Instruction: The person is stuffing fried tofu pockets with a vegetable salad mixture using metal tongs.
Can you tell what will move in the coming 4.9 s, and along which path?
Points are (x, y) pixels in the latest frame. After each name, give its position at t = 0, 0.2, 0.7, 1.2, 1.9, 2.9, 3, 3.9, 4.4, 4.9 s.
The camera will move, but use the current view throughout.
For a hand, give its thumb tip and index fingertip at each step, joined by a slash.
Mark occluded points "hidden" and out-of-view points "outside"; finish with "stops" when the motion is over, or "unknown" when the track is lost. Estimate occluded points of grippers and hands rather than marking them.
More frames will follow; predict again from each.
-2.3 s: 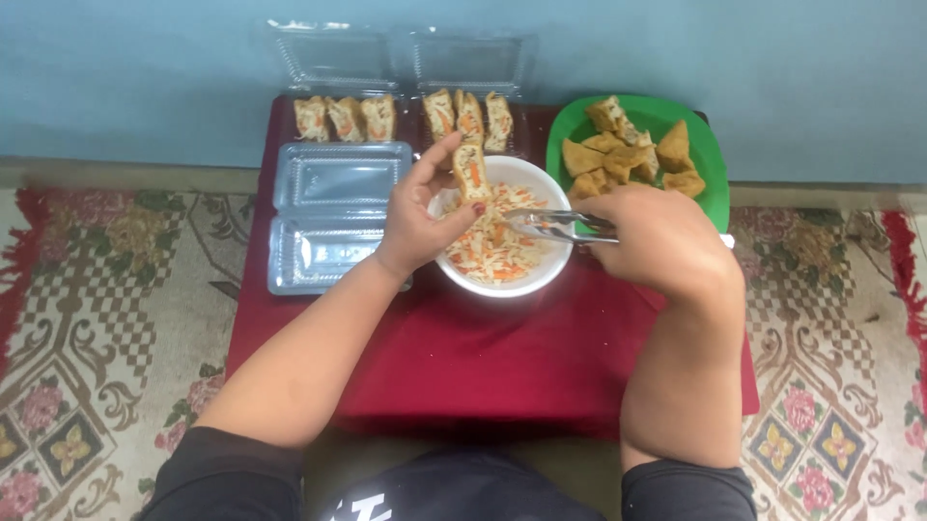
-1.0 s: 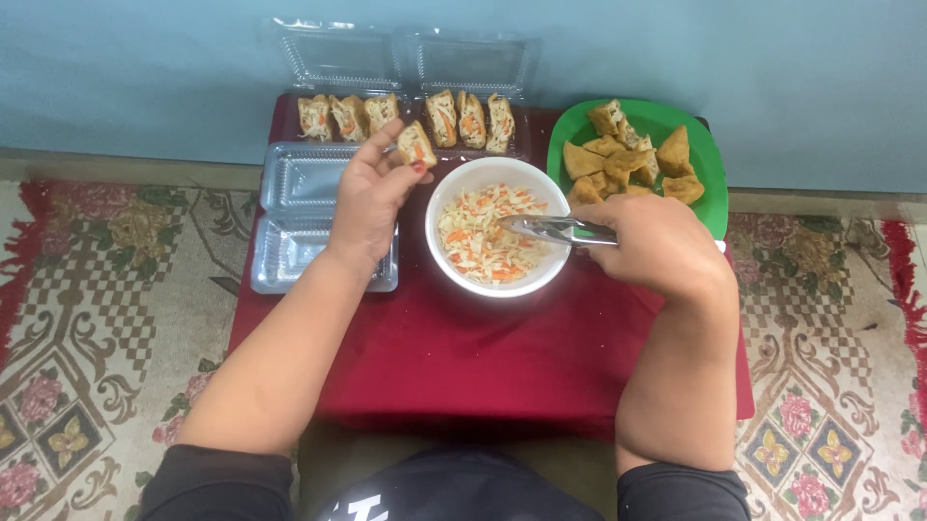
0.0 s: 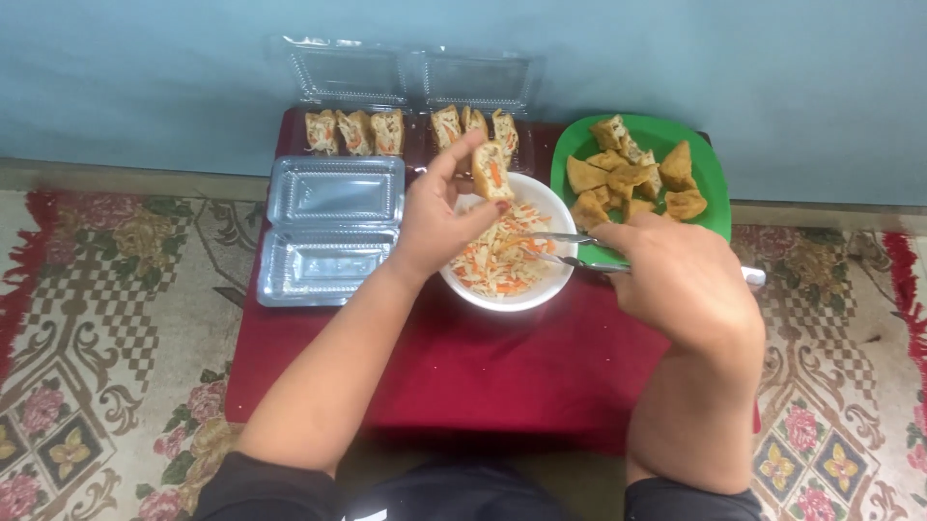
stuffed fried tofu pocket: (491, 172) (486, 182) (464, 189) (465, 188) (465, 188) (467, 193) (469, 196) (477, 202) (476, 200) (472, 196)
metal tongs: (597, 252) (582, 249) (580, 242) (554, 238) (572, 220) (573, 225) (574, 228) (585, 241) (575, 237) (568, 233)
left hand: (504, 205)/(482, 134) (488, 220)/(477, 147) (478, 229)/(455, 152) (480, 229)/(457, 153) (472, 228)/(456, 154) (468, 228)/(460, 159) (470, 232)/(461, 160) (476, 242)/(472, 173) (477, 242)/(469, 170) (478, 239)/(466, 166)
right hand: (620, 275)/(604, 242) (614, 257)/(598, 242) (615, 262)/(593, 239) (581, 250)/(558, 233) (605, 247)/(591, 207) (617, 253)/(596, 219) (618, 260)/(589, 211) (631, 271)/(592, 216) (624, 260)/(581, 221) (615, 258)/(581, 217)

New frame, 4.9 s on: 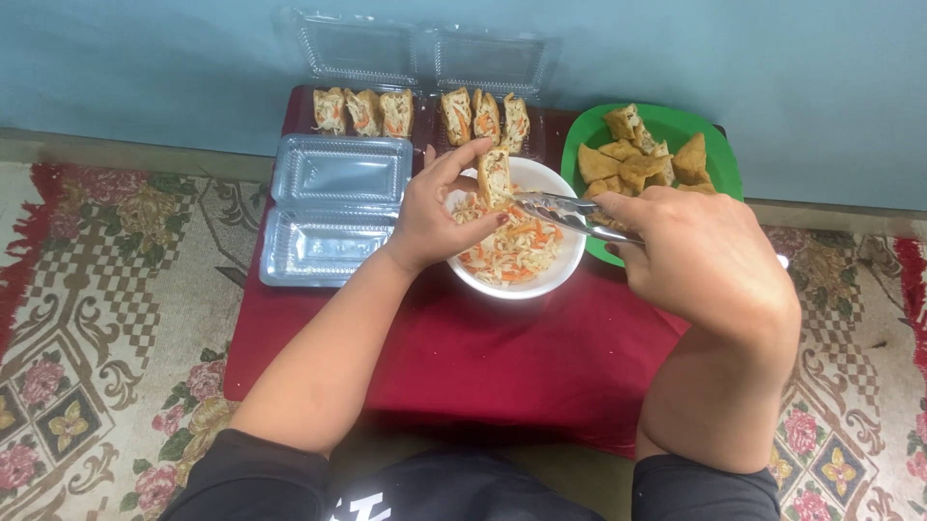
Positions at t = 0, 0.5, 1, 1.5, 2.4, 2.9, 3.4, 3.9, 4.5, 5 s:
stuffed fried tofu pocket: (494, 178) (489, 174) (487, 170) (476, 176) (473, 176) (481, 152) stops
metal tongs: (594, 219) (601, 220) (606, 215) (606, 214) (608, 223) (578, 245) (580, 230) (564, 223) (605, 212) (558, 190)
left hand: (497, 223)/(489, 147) (496, 219)/(482, 143) (497, 214)/(478, 135) (476, 194)/(468, 151) (464, 187)/(468, 149) (480, 204)/(458, 122) (490, 195)/(459, 123) stops
right hand: (642, 245)/(607, 203) (661, 254)/(624, 207) (657, 247)/(627, 195) (650, 247)/(626, 191) (659, 258)/(619, 199) (617, 264)/(580, 222) (616, 246)/(578, 218) (604, 232)/(562, 210) (642, 239)/(613, 198) (586, 228)/(577, 176)

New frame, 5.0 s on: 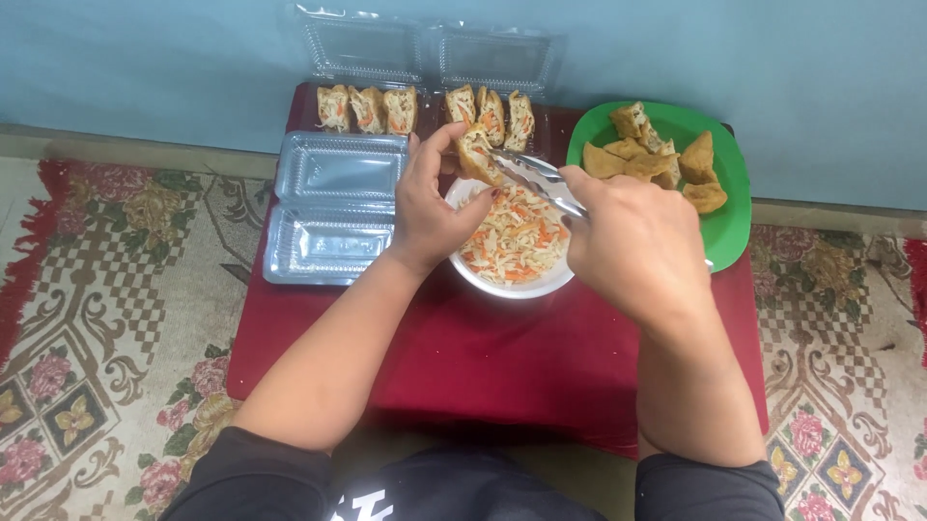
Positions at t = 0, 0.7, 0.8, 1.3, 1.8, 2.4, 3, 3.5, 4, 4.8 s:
metal tongs: (558, 188) (620, 204) (617, 216) (608, 231) (577, 240) (551, 239) (553, 238) (544, 236) (569, 230) (566, 194)
left hand: (485, 192)/(462, 127) (478, 197)/(458, 123) (481, 202)/(460, 122) (461, 182)/(462, 142) (477, 176)/(470, 133) (482, 191)/(456, 116) (481, 191)/(458, 117) (480, 192)/(459, 118) (476, 193)/(457, 119) (486, 207)/(476, 131)
right hand: (586, 226)/(577, 174) (657, 232)/(635, 173) (672, 250)/(633, 193) (668, 267)/(618, 217) (611, 264)/(577, 216) (576, 259)/(551, 235) (583, 257)/(554, 227) (583, 244)/(550, 222) (613, 244)/(569, 200) (601, 226)/(579, 184)

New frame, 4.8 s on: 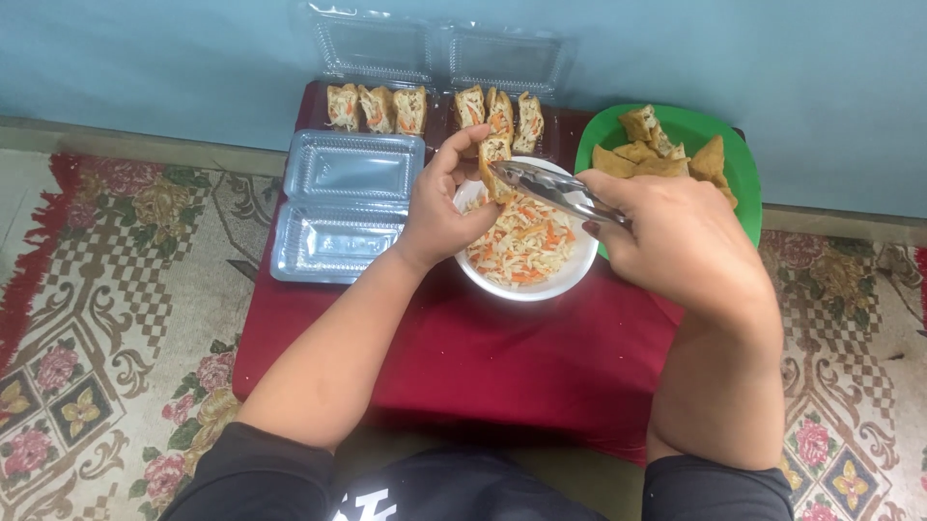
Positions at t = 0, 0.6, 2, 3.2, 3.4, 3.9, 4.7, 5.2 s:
stuffed fried tofu pocket: (494, 168) (489, 164) (490, 174) (486, 169) (488, 171) (481, 175) (473, 164) (478, 157)
metal tongs: (577, 197) (587, 190) (590, 192) (586, 197) (588, 196) (593, 203) (604, 213) (575, 233)
left hand: (495, 208)/(487, 132) (482, 185)/(488, 135) (487, 196)/(487, 145) (476, 188)/(477, 132) (473, 178)/(478, 137) (470, 184)/(478, 136) (469, 168)/(473, 135) (468, 159)/(467, 138)
right hand: (611, 230)/(590, 188) (623, 228)/(601, 180) (627, 233)/(608, 171) (620, 237)/(610, 179) (624, 237)/(611, 181) (638, 244)/(618, 170) (657, 249)/(625, 190) (595, 260)/(579, 222)

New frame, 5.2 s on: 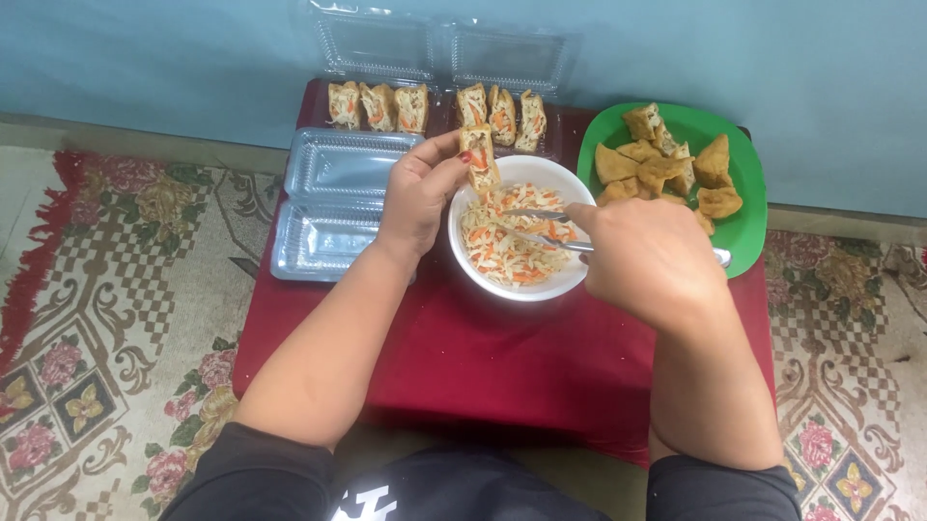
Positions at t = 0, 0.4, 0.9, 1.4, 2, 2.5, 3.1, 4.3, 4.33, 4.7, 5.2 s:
metal tongs: (577, 233) (584, 227) (583, 196) (574, 194) (585, 193) (585, 195) (583, 197) (585, 255) (582, 255) (562, 257) (565, 251)
left hand: (469, 158)/(469, 138) (471, 159)/(470, 135) (473, 173)/(476, 141) (472, 171)/(475, 142) (472, 169)/(476, 140) (471, 164)/(477, 142) (469, 181)/(475, 141) (481, 195)/(481, 131) stops
right hand: (596, 260)/(580, 222) (611, 255)/(592, 229) (623, 231)/(594, 187) (601, 232)/(586, 185) (625, 233)/(610, 197) (626, 235)/(610, 195) (626, 236)/(611, 186) (627, 284)/(585, 232) (627, 282)/(583, 232) (603, 272)/(573, 240) (611, 270)/(570, 231)

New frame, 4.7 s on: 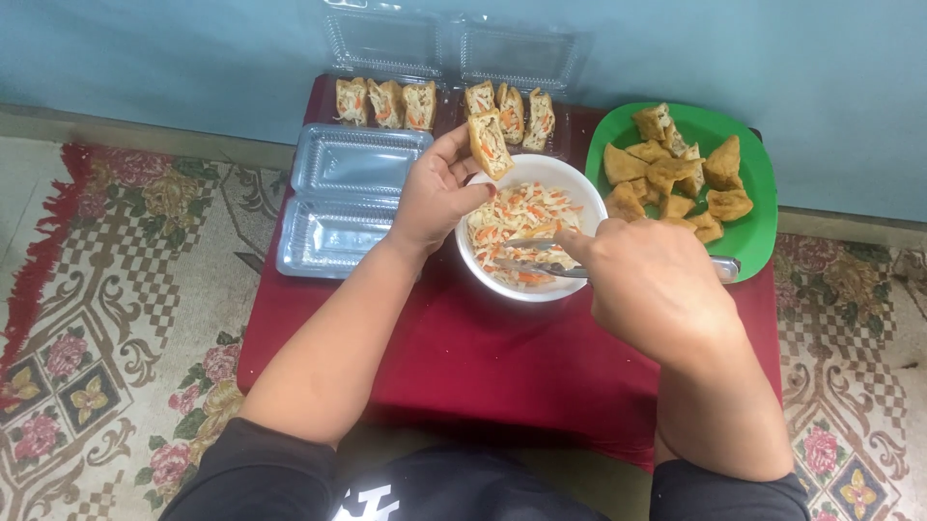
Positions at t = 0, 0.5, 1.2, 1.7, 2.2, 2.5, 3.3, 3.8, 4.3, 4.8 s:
stuffed fried tofu pocket: (490, 145) (486, 146) (499, 158) (491, 149) (488, 155) (500, 170) (506, 178) (495, 160) (475, 160) (476, 168)
metal tongs: (568, 256) (572, 250) (608, 245) (590, 255) (632, 230) (621, 209) (606, 210) (647, 199) (637, 205) (629, 211)
left hand: (485, 195)/(483, 125) (486, 190)/(479, 125) (497, 196)/(489, 134) (492, 191)/(481, 126) (494, 198)/(476, 117) (504, 209)/(493, 133) (506, 214)/(502, 145) (497, 206)/(486, 124) (477, 177)/(476, 134) (471, 184)/(477, 140)
right hand: (610, 272)/(580, 239) (618, 270)/(577, 229) (672, 268)/(622, 222) (645, 282)/(593, 240) (688, 257)/(651, 212) (681, 236)/(635, 178) (660, 238)/(626, 195) (709, 245)/(671, 174) (687, 243)/(658, 177) (674, 251)/(639, 194)

